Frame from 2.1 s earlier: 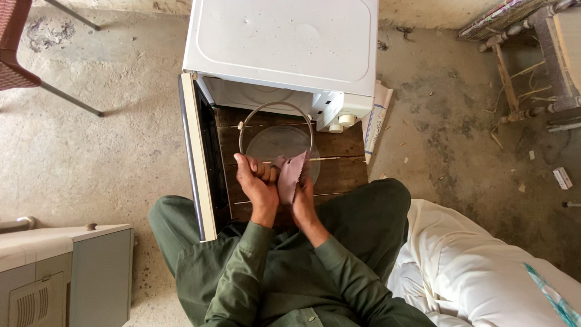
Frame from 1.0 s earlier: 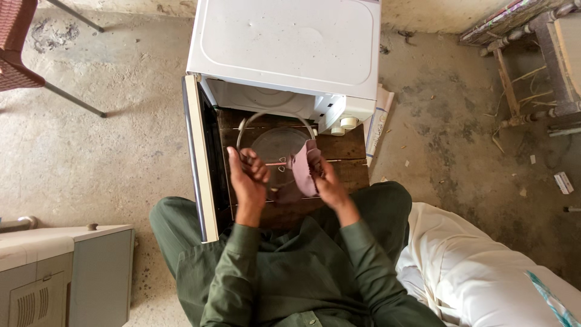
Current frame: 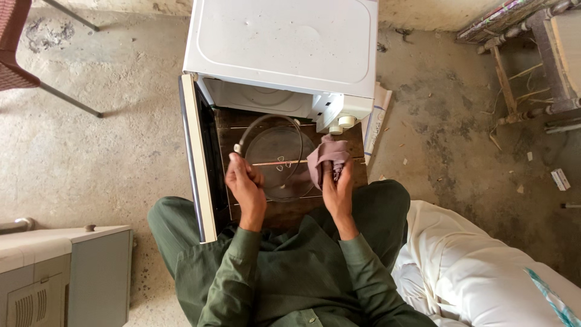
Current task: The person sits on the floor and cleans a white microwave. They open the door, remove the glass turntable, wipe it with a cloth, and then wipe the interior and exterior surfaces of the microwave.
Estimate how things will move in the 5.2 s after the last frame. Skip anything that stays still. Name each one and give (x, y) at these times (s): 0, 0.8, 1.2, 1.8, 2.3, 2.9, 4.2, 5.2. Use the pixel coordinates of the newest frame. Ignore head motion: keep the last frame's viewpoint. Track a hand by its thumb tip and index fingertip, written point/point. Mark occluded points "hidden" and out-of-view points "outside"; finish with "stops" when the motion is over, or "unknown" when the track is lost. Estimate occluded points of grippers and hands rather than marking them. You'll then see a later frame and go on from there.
pink cloth: (328, 159) (347, 162) (347, 176) (331, 180) (280, 171) (290, 98) (260, 102) (235, 120)
turntable roller ring: (271, 151) (280, 168) stops
left hand: (231, 158)/(247, 175) (251, 164)/(262, 178) (258, 157)/(254, 148) (294, 184)/(310, 181) (278, 174)/(284, 167) (252, 142)/(251, 133) (257, 144)/(245, 135) (256, 145)/(227, 136)
right hand: (325, 165)/(334, 154) (361, 157)/(362, 154) (360, 171)/(356, 166) (333, 174)/(334, 155) (301, 187)/(286, 168) (274, 110)/(285, 96) (266, 111)/(258, 103) (246, 119)/(241, 105)

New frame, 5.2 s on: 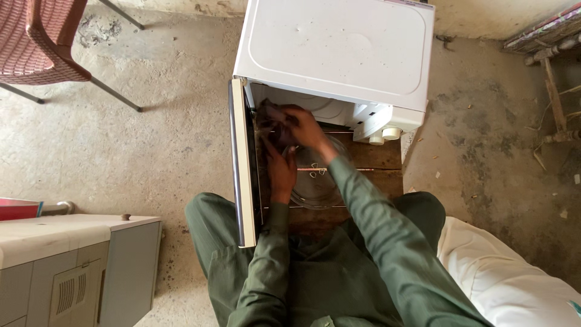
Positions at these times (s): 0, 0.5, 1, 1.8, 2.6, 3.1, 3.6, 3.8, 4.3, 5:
pink cloth: (273, 124) (290, 110) (320, 111) (308, 106) (265, 102) (285, 105) (304, 108) (312, 110) (274, 104) (313, 116)
left hand: (292, 150)/(263, 138) (301, 133)/(292, 109) (333, 129)/(342, 110) (331, 114)/(326, 94) (297, 101)/(289, 103) (312, 66)/(308, 61) (344, 104)/(341, 95) (335, 111)/(334, 102) (289, 111)/(288, 106) (332, 120)/(331, 118)
right hand: (284, 123)/(280, 109) (362, 141)/(361, 137) (372, 132)/(383, 114) (361, 127)/(368, 101) (361, 130)/(363, 107) (360, 130)/(361, 111) (357, 133)/(359, 114) (358, 136)/(360, 115) (359, 142)/(360, 120) (358, 140)/(357, 120)

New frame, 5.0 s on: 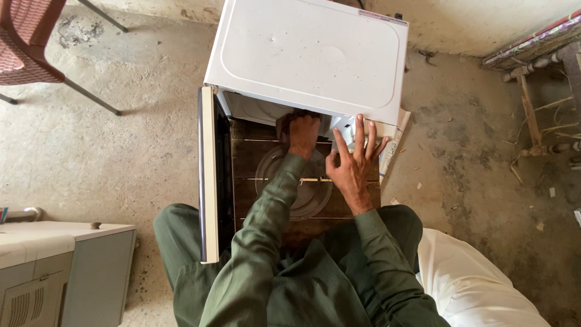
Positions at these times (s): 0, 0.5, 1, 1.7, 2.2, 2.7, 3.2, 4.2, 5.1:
pink cloth: (295, 124) hidden hidden (301, 128) (308, 167) (329, 134) (290, 114) (327, 127) (247, 108)
left hand: (315, 129)/(314, 126) (324, 112)/(319, 106) (330, 102)/(328, 97) (316, 138)/(319, 135) (297, 171)/(301, 158) (298, 188)/(287, 168) (222, 107)/(214, 77) (221, 113)/(210, 80) (222, 110)/(212, 82)
right hand: (335, 151)/(335, 131) (337, 148)/(335, 132) (338, 149)/(334, 135) (334, 162)/(331, 145) (302, 190)/(308, 164) (335, 141)/(330, 139) (297, 114)/(298, 112) (335, 127)/(337, 121) (257, 104)/(257, 102)

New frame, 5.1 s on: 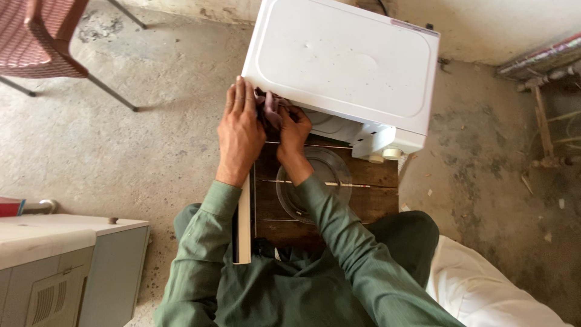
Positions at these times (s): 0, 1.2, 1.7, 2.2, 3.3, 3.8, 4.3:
pink cloth: (271, 109) (357, 134) (338, 144) (347, 136) (347, 129) (282, 110) (280, 113)
right hand: (282, 106)/(282, 104) (354, 136)/(360, 132) (335, 161)/(345, 141) (333, 146)/(360, 129) (322, 136)/(357, 122) (263, 134)/(278, 108) (276, 145)/(271, 130)

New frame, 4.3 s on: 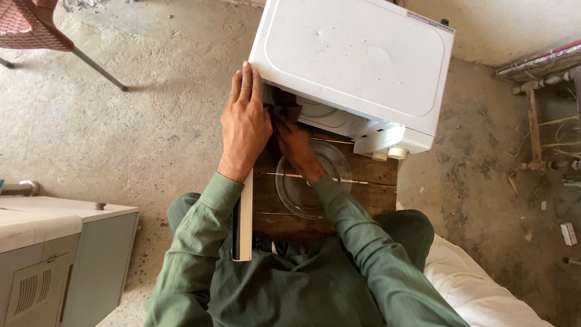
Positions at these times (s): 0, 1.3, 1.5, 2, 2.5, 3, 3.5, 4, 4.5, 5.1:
pink cloth: (285, 104) (272, 98) (274, 98) (304, 114) (316, 117) (323, 172) (300, 128) (322, 109) (293, 98) (308, 104)
left hand: (256, 107)/(250, 70) (252, 102)/(250, 71) (251, 103)/(249, 70) (251, 103)/(250, 70) (254, 103)/(253, 71) (346, 230)/(304, 178) (318, 152)/(311, 127) (334, 127)/(337, 115) (309, 106)/(301, 94) (321, 112)/(319, 106)
right hand: (280, 138)/(275, 122) (261, 104)/(263, 92) (261, 112)/(261, 99) (276, 125)/(273, 109) (319, 126)/(321, 121) (350, 170)/(342, 167) (362, 161)/(362, 163) (365, 164)/(367, 170) stops

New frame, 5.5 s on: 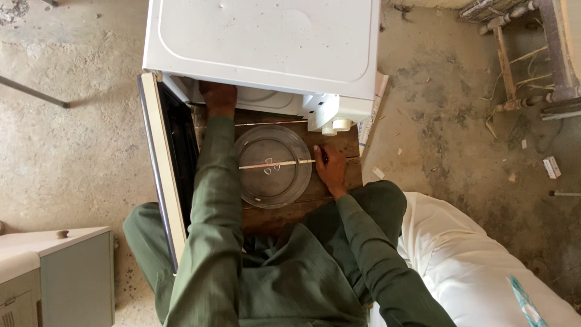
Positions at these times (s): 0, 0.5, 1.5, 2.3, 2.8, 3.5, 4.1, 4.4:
pink cloth: hidden hidden (258, 110) (225, 84) (280, 91) (234, 94) (269, 100) (280, 153)
left hand: (227, 88)/(222, 85) (284, 81)/(282, 81) (251, 123)/(251, 109) (254, 131)/(246, 113) (254, 129)/(245, 110) (263, 145)/(253, 124) (277, 170)/(255, 149) (279, 169)/(268, 142)
right hand: (316, 147)/(321, 153) (317, 146)/(323, 152) (271, 125)/(253, 100) (237, 105)/(225, 88) (282, 100)/(272, 93) (241, 80)/(239, 78) (272, 120)/(265, 110) (289, 163)/(286, 141)

